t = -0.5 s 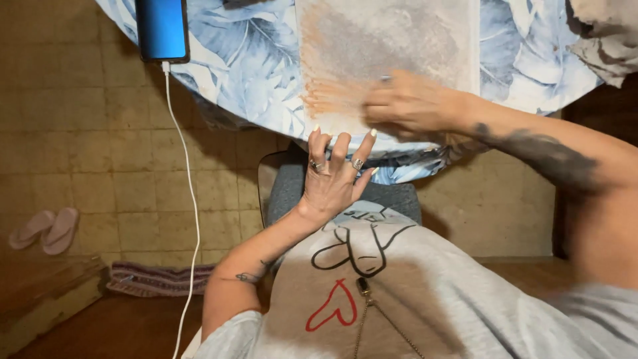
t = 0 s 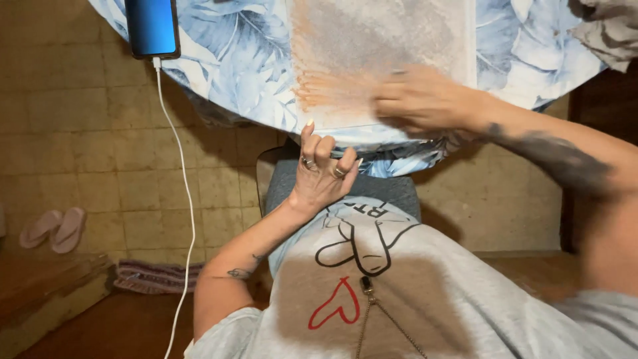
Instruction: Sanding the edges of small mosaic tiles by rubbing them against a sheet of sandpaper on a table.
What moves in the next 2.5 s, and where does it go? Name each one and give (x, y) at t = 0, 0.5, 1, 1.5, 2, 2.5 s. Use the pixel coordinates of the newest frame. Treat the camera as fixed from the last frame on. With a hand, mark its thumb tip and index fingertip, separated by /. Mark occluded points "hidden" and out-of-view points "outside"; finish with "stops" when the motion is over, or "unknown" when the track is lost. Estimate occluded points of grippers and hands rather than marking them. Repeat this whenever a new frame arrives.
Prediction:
left hand: (351, 158)/(346, 156) (346, 159)/(341, 162) (340, 160)/(338, 160) (380, 139)/(378, 101) (381, 128)/(386, 105) (380, 126)/(380, 124)
right hand: (381, 119)/(384, 117) (391, 123)/(393, 119) (422, 120)/(423, 119) (396, 110)/(392, 126) (395, 104)/(390, 124) (387, 107)/(382, 123)

